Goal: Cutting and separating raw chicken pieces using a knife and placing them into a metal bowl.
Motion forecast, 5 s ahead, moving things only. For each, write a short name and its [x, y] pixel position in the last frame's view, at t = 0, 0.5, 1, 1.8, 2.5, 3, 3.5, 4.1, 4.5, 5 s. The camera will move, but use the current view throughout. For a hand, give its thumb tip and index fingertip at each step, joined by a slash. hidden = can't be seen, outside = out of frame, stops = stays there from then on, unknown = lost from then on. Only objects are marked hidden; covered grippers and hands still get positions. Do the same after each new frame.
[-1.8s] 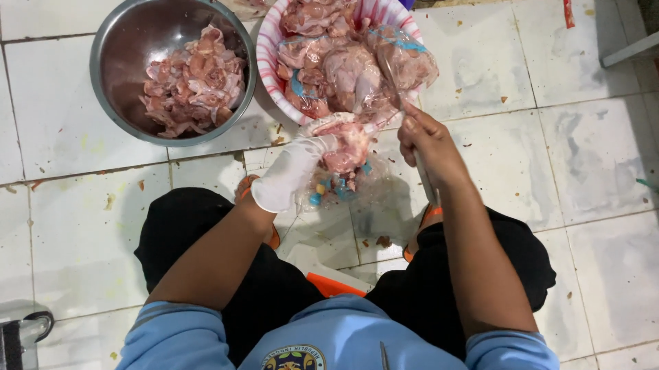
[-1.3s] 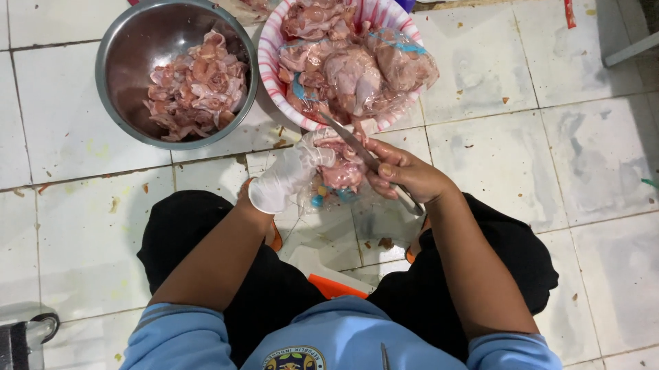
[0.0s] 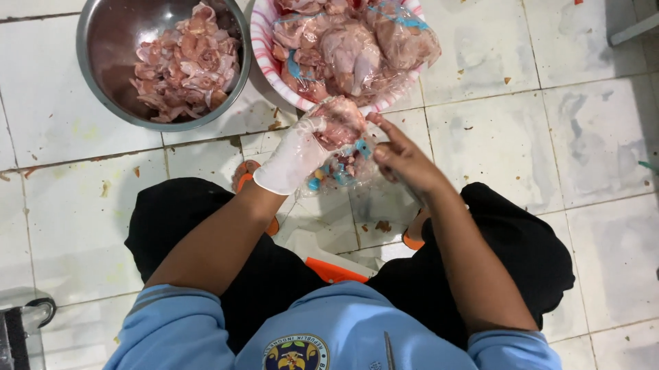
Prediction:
kitchen knife with a pale handle: [391, 160] [379, 141] [375, 171] [384, 145] [374, 169] [364, 159] [430, 163] [434, 129] [401, 103] [368, 123]
small raw chicken piece: [338, 123] [333, 136] [330, 146] [322, 155] [268, 151] [247, 125] [208, 78] [208, 78] hidden hidden
meaty raw chicken piece: hidden hidden hidden hidden hidden hidden [316, 85] [316, 71] [355, 59] [345, 126]
left hand: [333, 120]/[334, 103] [322, 133]/[321, 126] [323, 147]/[317, 136] [323, 155]/[314, 142] [264, 149]/[255, 149] [230, 118]/[234, 118] [299, 74]/[299, 60] [315, 59]/[312, 54] [349, 59]/[353, 36] [353, 109]/[353, 94]
right hand: [375, 149]/[375, 115] [383, 140]/[380, 122] [370, 164]/[369, 141] [379, 143]/[379, 134] [365, 163]/[370, 161] [365, 160]/[371, 158] [418, 165]/[415, 152] [429, 136]/[425, 118] [404, 107]/[396, 86] [375, 134]/[378, 100]

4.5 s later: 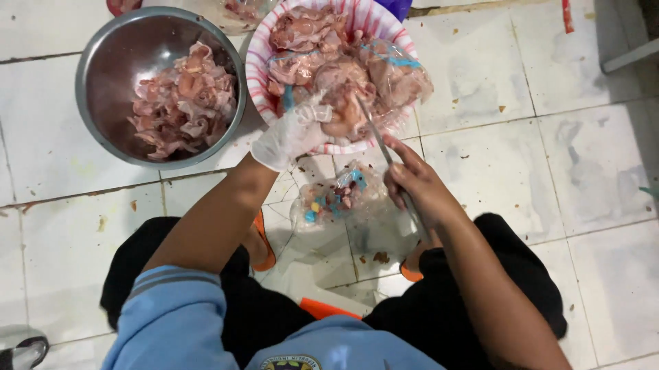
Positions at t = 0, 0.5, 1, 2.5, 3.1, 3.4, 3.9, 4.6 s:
kitchen knife with a pale handle: [389, 160] [356, 179] [365, 182] [356, 185] [390, 155] [437, 144] [468, 159] [456, 140]
meaty raw chicken piece: [343, 113] [334, 179] [334, 149] [328, 179] [329, 196] [298, 183] [209, 83] hidden
left hand: [337, 114]/[340, 90] [342, 163]/[341, 147] [341, 158]/[343, 141] [323, 131]/[326, 141] [340, 159]/[345, 158] [294, 150]/[299, 157] [239, 97]/[207, 92] [279, 93]/[296, 68]
right hand: [392, 166]/[384, 141] [363, 191]/[366, 155] [360, 176]/[365, 135] [361, 190]/[353, 157] [396, 157]/[376, 155] [437, 148]/[426, 126] [470, 155]/[460, 141] [459, 148]/[445, 132]

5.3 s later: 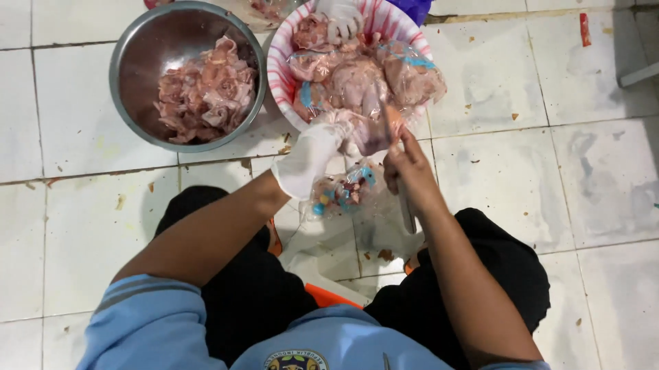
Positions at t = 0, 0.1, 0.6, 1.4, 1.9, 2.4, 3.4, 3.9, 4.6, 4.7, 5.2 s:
kitchen knife with a pale handle: [395, 154] [401, 144] [376, 162] [398, 141] [390, 161] [377, 161] [426, 133] [441, 132] [394, 168] [401, 157] [395, 166]
raw chicken wing: [366, 132] [364, 136] [372, 132] [353, 150] [345, 147] [328, 136] [357, 110] [366, 138] [372, 151] [375, 154] [362, 138]
left hand: [349, 139]/[348, 119] [351, 145]/[349, 126] [352, 135]/[349, 133] [356, 157]/[362, 127] [369, 160]/[373, 152] [359, 131]/[351, 132] [306, 93]/[336, 94] [340, 120]/[372, 143] [387, 184]/[379, 165] [381, 182]/[380, 163] [379, 168]/[373, 139]
right hand: [394, 149]/[402, 122] [403, 142]/[396, 123] [376, 158]/[380, 130] [409, 138]/[388, 164] [391, 147]/[375, 130] [381, 146]/[367, 138] [445, 129]/[416, 151] [460, 141]/[411, 136] [405, 168]/[390, 143] [408, 156]/[389, 149] [404, 159]/[389, 139]

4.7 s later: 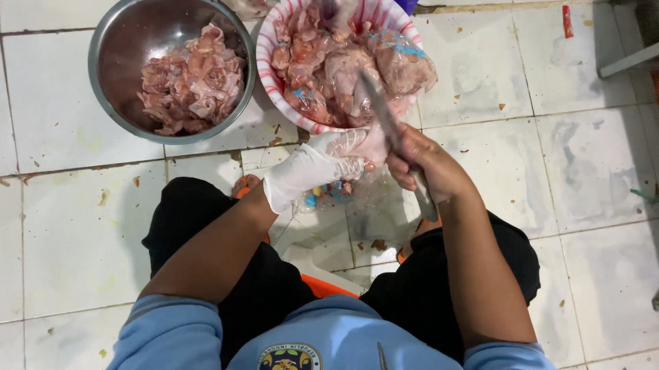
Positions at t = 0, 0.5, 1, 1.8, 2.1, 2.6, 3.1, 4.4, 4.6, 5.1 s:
kitchen knife with a pale handle: [397, 142] [391, 150] [399, 151] [430, 127] [430, 125] [446, 116] [379, 161] [466, 146] [518, 154] [494, 158]
raw chicken wing: [373, 138] [358, 122] [360, 120] [379, 147] [379, 147] [379, 125] [362, 123] [213, 69] [222, 75] [222, 75]
raw chicken in a clear plastic bag: [350, 76] [350, 76] [350, 76] [350, 76] [350, 76] [350, 76] [350, 76] [350, 76] [350, 76] [365, 34]
left hand: [379, 165]/[377, 147] [376, 152]/[369, 124] [372, 162]/[367, 137] [365, 181]/[366, 154] [364, 188]/[367, 161] [349, 142]/[344, 122] [353, 144]/[346, 118] [232, 90]/[220, 87] [289, 98]/[286, 97] [389, 117]/[387, 107]
right hand: [405, 140]/[384, 134] [401, 142]/[384, 124] [398, 148]/[378, 128] [447, 113]/[428, 149] [450, 113]/[427, 145] [469, 109]/[441, 145] [383, 157]/[371, 123] [500, 131]/[457, 124] [510, 138]/[481, 128] [499, 141]/[474, 134]

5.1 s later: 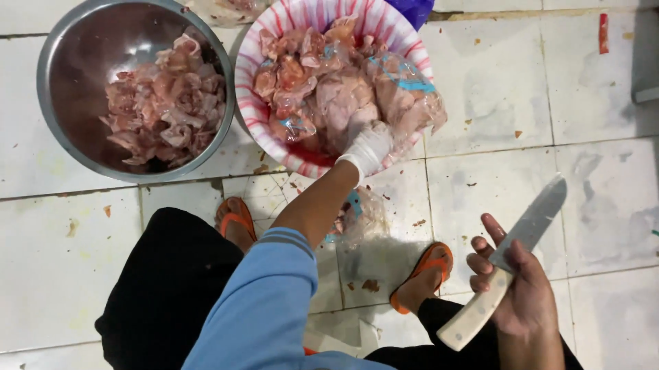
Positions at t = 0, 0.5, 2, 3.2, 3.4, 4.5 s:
kitchen knife with a pale handle: [506, 261] [463, 261] [414, 264] [321, 176] [313, 171] [295, 171]
raw chicken in a clear plastic bag: [350, 108] [326, 114] [326, 110] [316, 126] [312, 127] [301, 135]
left hand: [386, 154]/[385, 139] [330, 114]/[331, 111] [294, 126]/[293, 111] [288, 162]/[291, 166] [284, 167]/[285, 162] [262, 162]/[260, 162]
right hand: [514, 244]/[483, 219] [466, 249]/[452, 228] [405, 263]/[401, 254] [328, 186]/[323, 179] [323, 185]/[320, 180] [301, 181]/[299, 176]

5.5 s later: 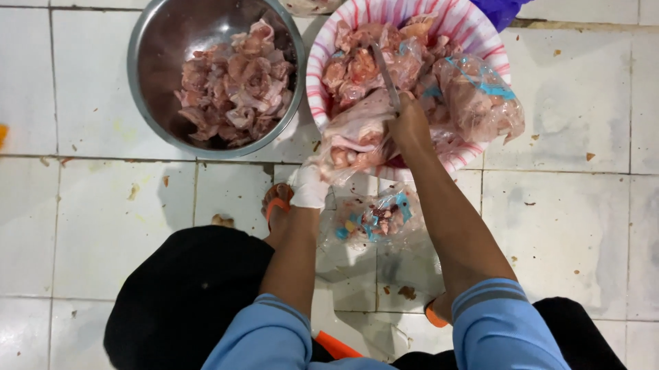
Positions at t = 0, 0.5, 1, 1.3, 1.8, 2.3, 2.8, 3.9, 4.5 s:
kitchen knife with a pale handle: [396, 103] [400, 105] [417, 98] [424, 116] [404, 183] [388, 185] [421, 129] [465, 86] [486, 106]
raw chicken in a clear plastic bag: [358, 134] [362, 126] [373, 123] [376, 126] [373, 124] [361, 123] [371, 126] [404, 96] [435, 109]
left hand: [318, 166]/[321, 159] [333, 146]/[320, 124] [326, 147]/[322, 139] [332, 153]/[325, 147] [379, 169]/[374, 171] [357, 177]/[355, 172] [355, 109]/[354, 103] [356, 123]/[342, 111] [381, 120]/[370, 109]
right hand: [387, 122]/[394, 106] [391, 124]/[403, 102] [409, 112]/[418, 100] [406, 135]/[426, 108] [402, 187]/[403, 184] [390, 197]/[389, 190] [411, 121]/[419, 125] [450, 80]/[450, 82] [493, 68]/[497, 82]

